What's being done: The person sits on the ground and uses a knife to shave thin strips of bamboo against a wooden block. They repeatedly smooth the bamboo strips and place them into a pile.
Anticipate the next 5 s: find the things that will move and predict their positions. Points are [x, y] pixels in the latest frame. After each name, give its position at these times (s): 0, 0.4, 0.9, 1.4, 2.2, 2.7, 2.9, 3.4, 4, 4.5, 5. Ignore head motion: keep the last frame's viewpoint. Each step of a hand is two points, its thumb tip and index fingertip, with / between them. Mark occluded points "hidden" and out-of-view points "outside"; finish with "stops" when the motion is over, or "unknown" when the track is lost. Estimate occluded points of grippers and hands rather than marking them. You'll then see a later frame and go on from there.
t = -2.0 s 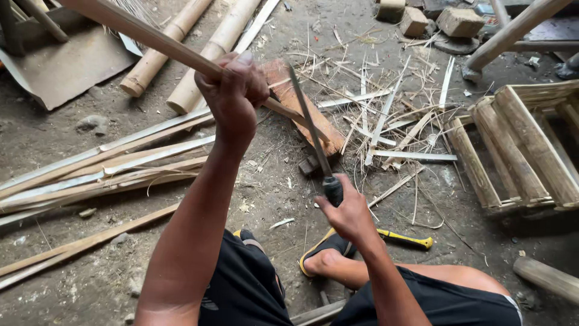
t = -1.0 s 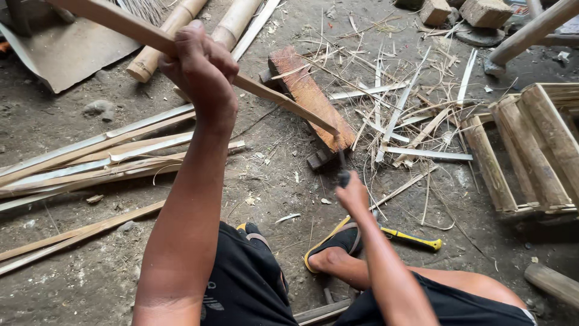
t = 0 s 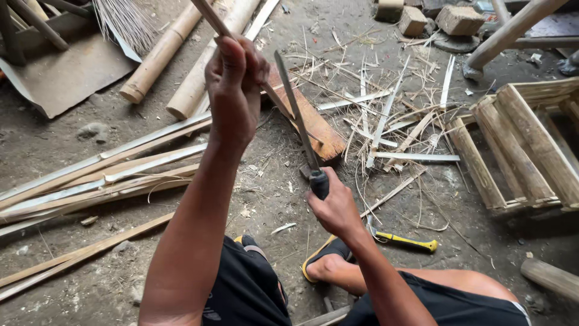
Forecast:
long knife with black handle: [301, 129] [323, 147] [322, 144] [280, 121] [324, 161] [279, 143] [220, 174] [184, 199] [203, 167] [294, 99] [328, 138]
tan bamboo strip: [253, 71] [241, 68] [247, 65] [230, 70] [213, 76] [117, 113] [9, 213] outside [147, 164] stops
white-faced bamboo strip: hidden hidden hidden hidden hidden hidden hidden hidden [31, 208] [202, 153] [253, 139]
left hand: [227, 42]/[251, 67] [196, 29]/[225, 61] [212, 30]/[243, 53] [201, 37]/[230, 58] [151, 23]/[180, 43] [178, 114]/[179, 113] [143, 181]/[144, 180] [101, 221]/[110, 220] [133, 182]/[132, 181] [256, 108]/[249, 107] [232, 154]/[227, 152]
right hand: [304, 189]/[314, 173] [324, 188]/[330, 177] [328, 189]/[334, 177] [301, 187]/[310, 169] [331, 187]/[336, 176] [288, 192]/[294, 181] [243, 212]/[248, 199] [209, 229]/[213, 212] [229, 189]/[234, 177] [296, 150]/[305, 143] [317, 183]/[325, 177]

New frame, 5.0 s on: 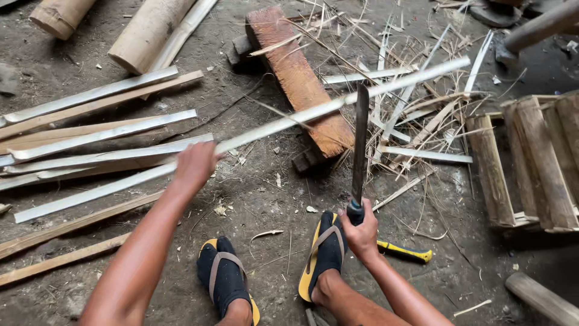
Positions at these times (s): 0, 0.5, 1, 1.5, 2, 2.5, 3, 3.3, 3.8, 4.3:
long knife with black handle: [360, 154] [369, 165] [372, 167] [341, 154] [297, 182] [357, 132] [391, 125] [316, 153] [321, 147] [365, 128]
white-faced bamboo strip: [253, 135] [316, 104] [346, 108] [350, 115] [357, 119] [347, 123] [337, 135] [323, 142] [276, 154] [266, 163]
left hand: [225, 155]/[217, 148] [216, 173]/[209, 162] [255, 168]/[248, 163] [261, 189]/[253, 186] [249, 197]/[246, 197] [224, 206]/[219, 207] [205, 208]/[195, 200] [273, 172]/[268, 169] [233, 191]/[227, 188] [211, 198]/[203, 193]
right hand: [340, 212]/[349, 204] [352, 216]/[361, 212] [357, 210]/[364, 209] [366, 207]/[369, 194] [363, 195]/[358, 181] [374, 186]/[376, 174] [400, 175]/[410, 164] [355, 188]/[359, 181] [367, 194]/[367, 179] [374, 185]/[380, 169]

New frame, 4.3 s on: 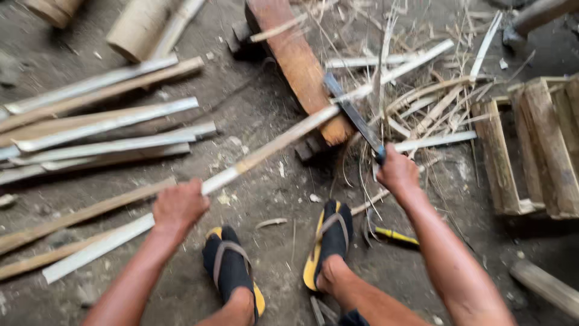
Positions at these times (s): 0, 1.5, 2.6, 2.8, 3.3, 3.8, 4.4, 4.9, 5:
long knife with black handle: [356, 118] [339, 125] [352, 114] [333, 129] [381, 109] [336, 123] [343, 126] [371, 140] [377, 138]
white-faced bamboo strip: [258, 156] [218, 172] [206, 168] [205, 181] [207, 182] [194, 202] [186, 206] [227, 176] [234, 171]
long thin bamboo shaving: hidden hidden hidden [243, 150] [243, 150] [243, 150] [243, 150] [265, 139] [268, 139]
left hand: [203, 193]/[195, 188] [169, 200]/[166, 204] [207, 182]/[201, 188] [195, 191]/[192, 196] [219, 188]/[210, 176] [207, 195]/[207, 194] [195, 202]/[195, 201] [256, 141]/[255, 123] [262, 145]/[261, 137]
right hand: [366, 175]/[372, 159] [354, 174]/[361, 160] [366, 172]/[372, 160] [353, 178]/[359, 165] [390, 158]/[399, 146] [357, 182]/[362, 166] [384, 166]/[390, 154] [379, 170]/[382, 165] [388, 166]/[390, 162]

